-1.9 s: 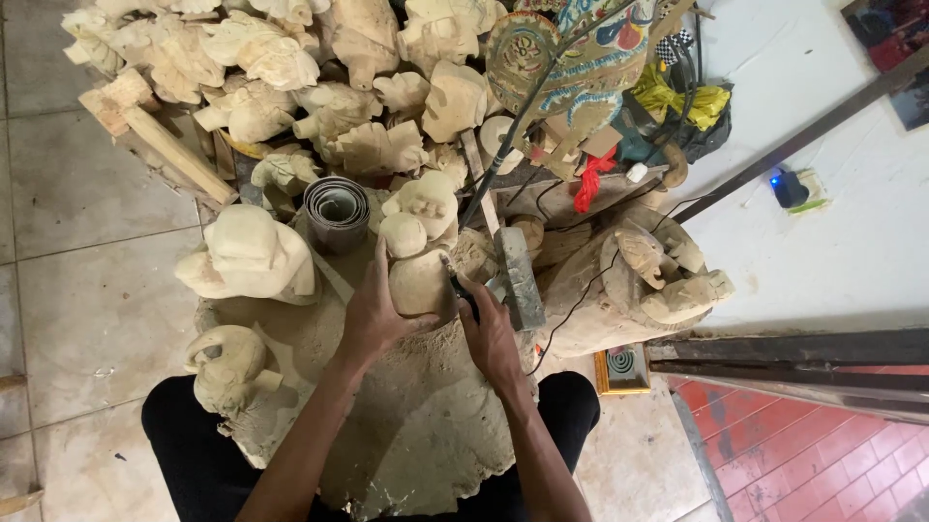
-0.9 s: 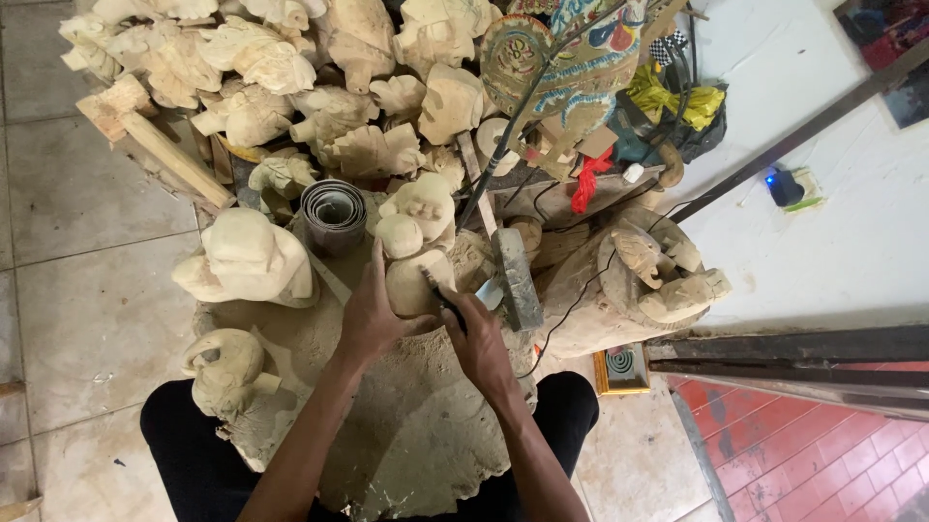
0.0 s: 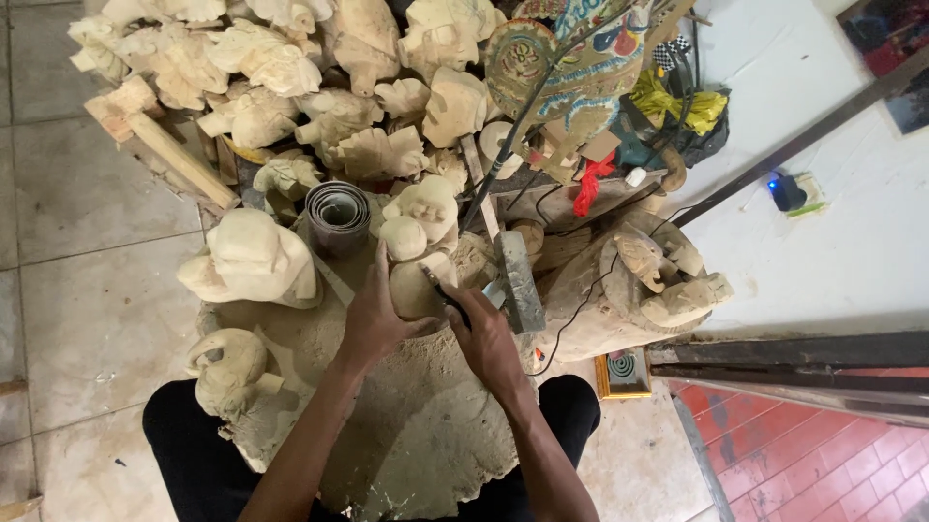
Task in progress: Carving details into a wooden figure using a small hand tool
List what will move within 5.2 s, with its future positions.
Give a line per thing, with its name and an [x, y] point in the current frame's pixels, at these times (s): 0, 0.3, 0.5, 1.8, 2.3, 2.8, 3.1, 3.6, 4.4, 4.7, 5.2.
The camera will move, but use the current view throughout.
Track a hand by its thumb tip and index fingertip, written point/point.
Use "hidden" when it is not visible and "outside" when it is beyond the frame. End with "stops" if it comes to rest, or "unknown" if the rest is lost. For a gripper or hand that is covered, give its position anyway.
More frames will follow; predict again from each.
small black-handled carving tool: [446, 296] [451, 292] [444, 298] [458, 289] [454, 296] [453, 289] stops
left hand: [444, 322]/[381, 237] [441, 321]/[381, 235] [445, 327]/[380, 237] [442, 324]/[382, 240] [445, 312]/[378, 221] [440, 312]/[403, 209] [443, 308]/[406, 211] [441, 310]/[409, 210] [438, 313]/[406, 213] stops
right hand: [446, 305]/[439, 289] [451, 298]/[442, 281] [444, 306]/[437, 289] [461, 299]/[458, 272] [454, 308]/[450, 285] [456, 297]/[451, 277] [455, 304]/[454, 288] [459, 299]/[456, 277] stops

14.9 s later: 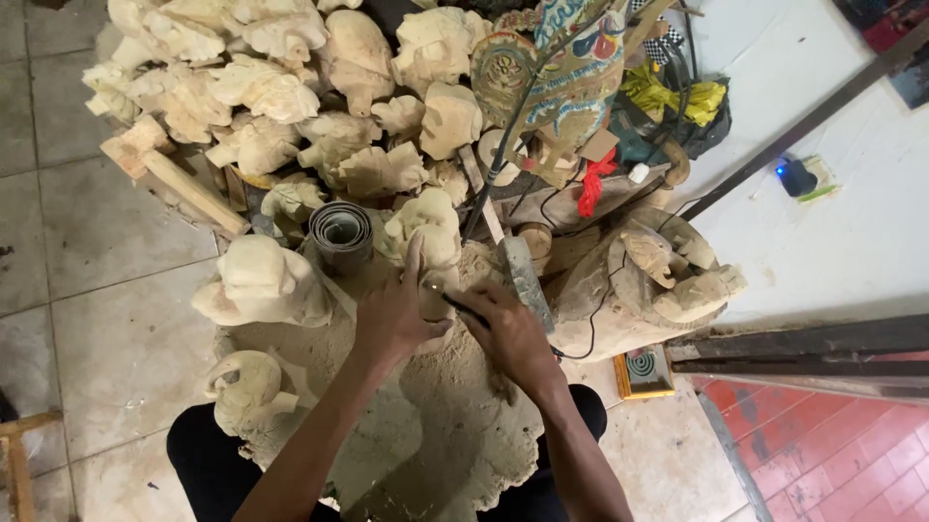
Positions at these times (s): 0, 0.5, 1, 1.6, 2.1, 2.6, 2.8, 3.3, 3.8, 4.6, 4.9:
left hand: [449, 320]/[415, 234] [451, 321]/[415, 236] [446, 324]/[412, 233] [446, 324]/[409, 234] [428, 313]/[404, 230] [447, 321]/[389, 228] [444, 329]/[388, 245] [451, 311]/[384, 236] stops
right hand: [459, 316]/[449, 297] [455, 317]/[449, 299] [464, 313]/[458, 295] [456, 316]/[452, 300] [454, 318]/[451, 306] [469, 318]/[465, 297] [472, 317]/[467, 292] [468, 315]/[465, 292] [468, 316]/[467, 291] [459, 318]/[458, 299] [460, 320]/[457, 303]

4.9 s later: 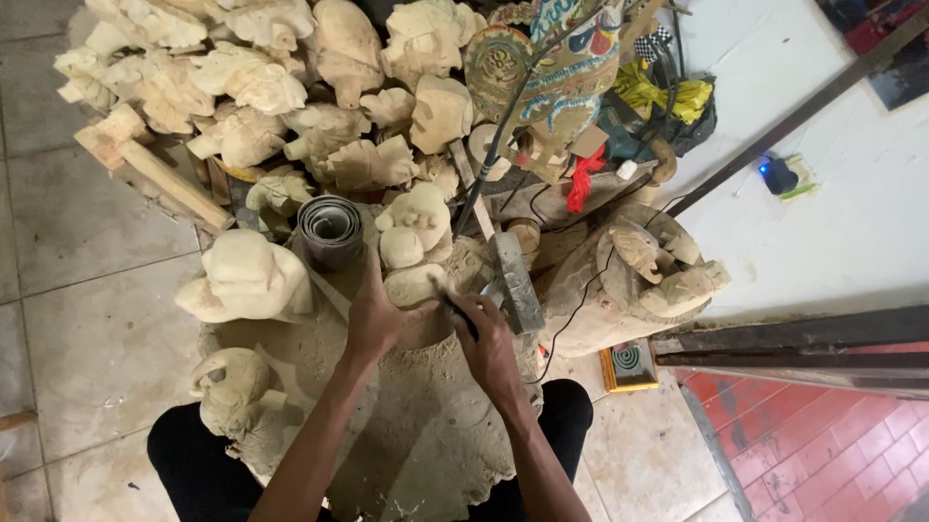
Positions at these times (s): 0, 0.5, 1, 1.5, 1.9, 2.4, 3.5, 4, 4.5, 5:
right hand: [453, 317]/[450, 300] [461, 316]/[459, 296] [462, 312]/[460, 288] [462, 314]/[459, 288] [462, 309]/[461, 288] [461, 313]/[461, 290] [460, 317]/[459, 291] [470, 313]/[469, 289] [461, 316]/[462, 292] [461, 315]/[461, 291]

